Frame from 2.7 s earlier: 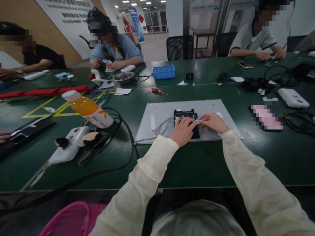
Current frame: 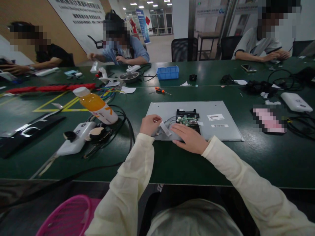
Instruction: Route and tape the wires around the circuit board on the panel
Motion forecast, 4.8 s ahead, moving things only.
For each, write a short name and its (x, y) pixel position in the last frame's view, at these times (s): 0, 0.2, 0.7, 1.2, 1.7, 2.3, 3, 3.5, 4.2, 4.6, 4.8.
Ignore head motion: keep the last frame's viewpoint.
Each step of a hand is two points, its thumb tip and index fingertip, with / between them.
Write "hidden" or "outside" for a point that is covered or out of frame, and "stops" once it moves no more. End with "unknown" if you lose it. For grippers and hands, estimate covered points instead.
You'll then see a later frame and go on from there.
long white tape strip: (165, 128) (165, 129) (166, 129) (165, 129) (166, 130) (166, 130) (165, 128) (161, 122) (158, 119) stops
small white tape piece: (201, 124) (201, 124) (201, 124) (201, 124) (201, 124) (201, 124) (201, 124) (200, 122) (205, 120) stops
left hand: (161, 120)/(162, 121) (161, 122)/(161, 120) (166, 128)/(167, 126) (167, 129)/(164, 125) (164, 126)/(163, 124) (163, 121)/(164, 121) (169, 133)/(169, 132) (163, 124)/(163, 125) (165, 120)/(165, 121) (178, 110)/(180, 108) (182, 111)/(183, 110)
right hand: (175, 142)/(170, 130) (172, 148)/(167, 134) (170, 150)/(166, 136) (170, 151)/(166, 137) (171, 150)/(166, 139) (176, 139)/(172, 131) (205, 119)/(202, 116) (200, 124)/(200, 121) (207, 117)/(205, 114) (206, 116)/(203, 114) (207, 114)/(204, 113)

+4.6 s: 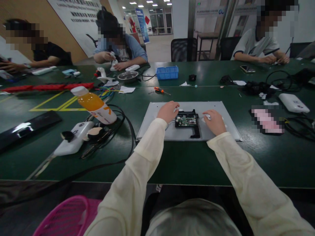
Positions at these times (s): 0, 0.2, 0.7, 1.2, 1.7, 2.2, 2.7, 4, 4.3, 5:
small white tape square: (180, 109) (181, 110) (185, 109) (189, 108) (193, 108) stops
left hand: (177, 110)/(179, 108) (182, 111)/(183, 110) (180, 108)/(180, 111) (193, 103)/(192, 105) (183, 105)/(186, 102) (181, 117)/(180, 108) (182, 117)/(180, 111) stops

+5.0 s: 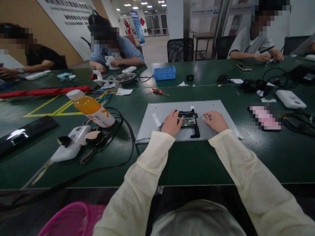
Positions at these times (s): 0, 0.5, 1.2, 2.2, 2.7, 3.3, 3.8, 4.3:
small white tape square: (192, 108) (192, 108) (192, 108) (192, 108) (191, 107) (189, 107) (182, 108) (181, 110)
right hand: (204, 119)/(203, 116) (205, 119)/(201, 117) (205, 119)/(203, 116) (205, 116)/(202, 112) (190, 109)/(191, 107) (191, 107)/(189, 109) (183, 108)/(181, 109) (183, 110)/(180, 111)

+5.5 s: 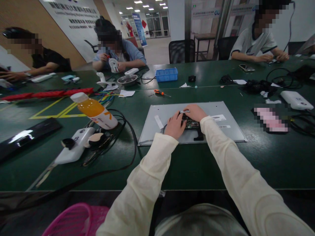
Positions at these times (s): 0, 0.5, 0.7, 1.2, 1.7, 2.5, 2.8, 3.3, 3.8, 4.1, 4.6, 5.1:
long white tape strip: (159, 122) (159, 122) (159, 122) (159, 122) (159, 122) (159, 122) (159, 122) (159, 122) (159, 121) (159, 121) (165, 119) (169, 129)
small white tape piece: hidden hidden (211, 118) (211, 118) (205, 121) (202, 123) stops
left hand: (185, 121)/(184, 114) (191, 125)/(192, 122) (190, 125)/(192, 122) (190, 124)/(192, 121) (191, 125)/(194, 120) (194, 131)/(201, 124) (194, 130)/(201, 124) (194, 131)/(202, 124) (158, 118)/(157, 111) (157, 119)/(157, 114) (155, 113)/(156, 112) (163, 123)/(164, 122)
right hand: (186, 112)/(183, 112) (205, 111)/(203, 111) (212, 118)/(208, 115) (212, 119)/(210, 117) (207, 119)/(204, 119) (202, 123)/(201, 123) (202, 124)/(201, 123) (206, 121)/(204, 120) (205, 120)/(202, 119) (205, 120)/(201, 120) (204, 118)/(200, 116) (179, 145)/(172, 133)

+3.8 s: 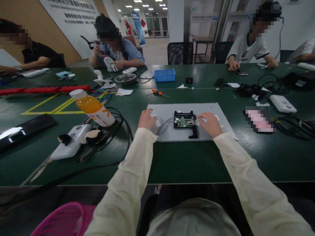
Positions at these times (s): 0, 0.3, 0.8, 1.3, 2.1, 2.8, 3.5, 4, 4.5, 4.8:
long white tape strip: (156, 120) (156, 120) (162, 118) (165, 128) (164, 128) (167, 129) (164, 126) (162, 123) (157, 122) (152, 122)
small white tape piece: (197, 123) (197, 123) (197, 123) (197, 123) (197, 123) (198, 123) (198, 123) (198, 123) (201, 121) (214, 117)
left hand: (155, 117)/(154, 110) (154, 118)/(154, 113) (152, 112)/(153, 112) (160, 122)/(161, 121) (168, 130)/(167, 129) (168, 130)/(166, 128) (171, 129)/(171, 125) (171, 133)/(171, 133) (159, 125)/(161, 127) (155, 125)/(156, 127)
right hand: (200, 119)/(197, 119) (199, 120)/(196, 120) (198, 118)/(194, 116) (174, 142)/(168, 131) (172, 147)/(169, 137) (184, 132)/(180, 126) (198, 126)/(197, 122) (197, 125)/(196, 123) (202, 121)/(201, 120) (212, 118)/(214, 113)

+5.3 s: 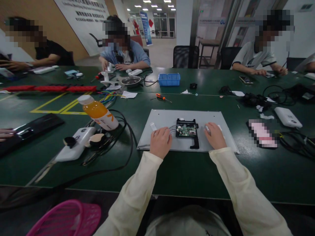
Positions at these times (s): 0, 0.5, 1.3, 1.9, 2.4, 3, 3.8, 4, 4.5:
small white tape square: (182, 119) (182, 119) (178, 119) (200, 117) stops
left hand: (171, 135)/(172, 131) (185, 127)/(184, 118) (178, 125)/(179, 121) (179, 125)/(180, 121) (179, 126)/(180, 121) stops
right hand: (205, 130)/(205, 125) (200, 133)/(197, 126) (181, 121)/(180, 120) (205, 120)/(202, 117) (219, 132)/(217, 128) (218, 127)/(216, 119) (195, 124)/(194, 118) (192, 124)/(190, 119) (199, 122)/(196, 117)

